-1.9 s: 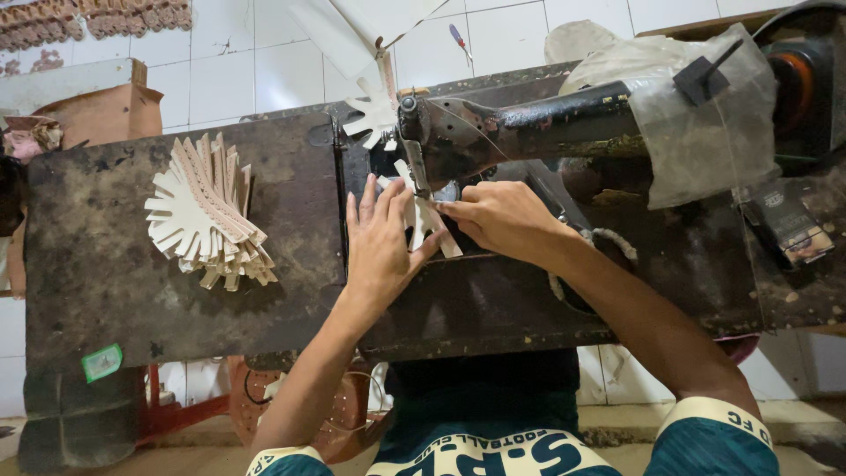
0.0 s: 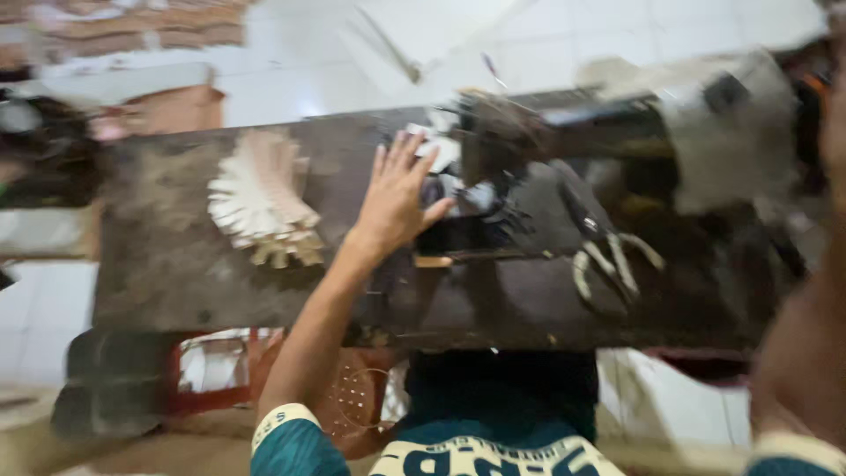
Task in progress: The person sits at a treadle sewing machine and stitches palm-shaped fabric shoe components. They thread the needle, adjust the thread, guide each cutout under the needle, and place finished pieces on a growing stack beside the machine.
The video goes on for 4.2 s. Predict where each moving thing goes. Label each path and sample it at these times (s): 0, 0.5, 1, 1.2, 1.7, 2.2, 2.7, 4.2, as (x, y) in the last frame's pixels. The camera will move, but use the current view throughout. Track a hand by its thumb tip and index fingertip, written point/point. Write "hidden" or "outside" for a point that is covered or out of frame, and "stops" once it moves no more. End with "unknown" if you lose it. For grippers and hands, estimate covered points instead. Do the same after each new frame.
cream palm-shaped cutout: (255, 198) (265, 195) (288, 240) (433, 278) (463, 278) (462, 266) (460, 262) (457, 237)
left hand: (437, 195)/(425, 147) (253, 137)/(230, 129) (307, 166)/(307, 159) (435, 210)/(430, 199) (470, 233)/(467, 218) (466, 230)/(463, 216) (464, 226)/(463, 210) (473, 251)/(443, 211)

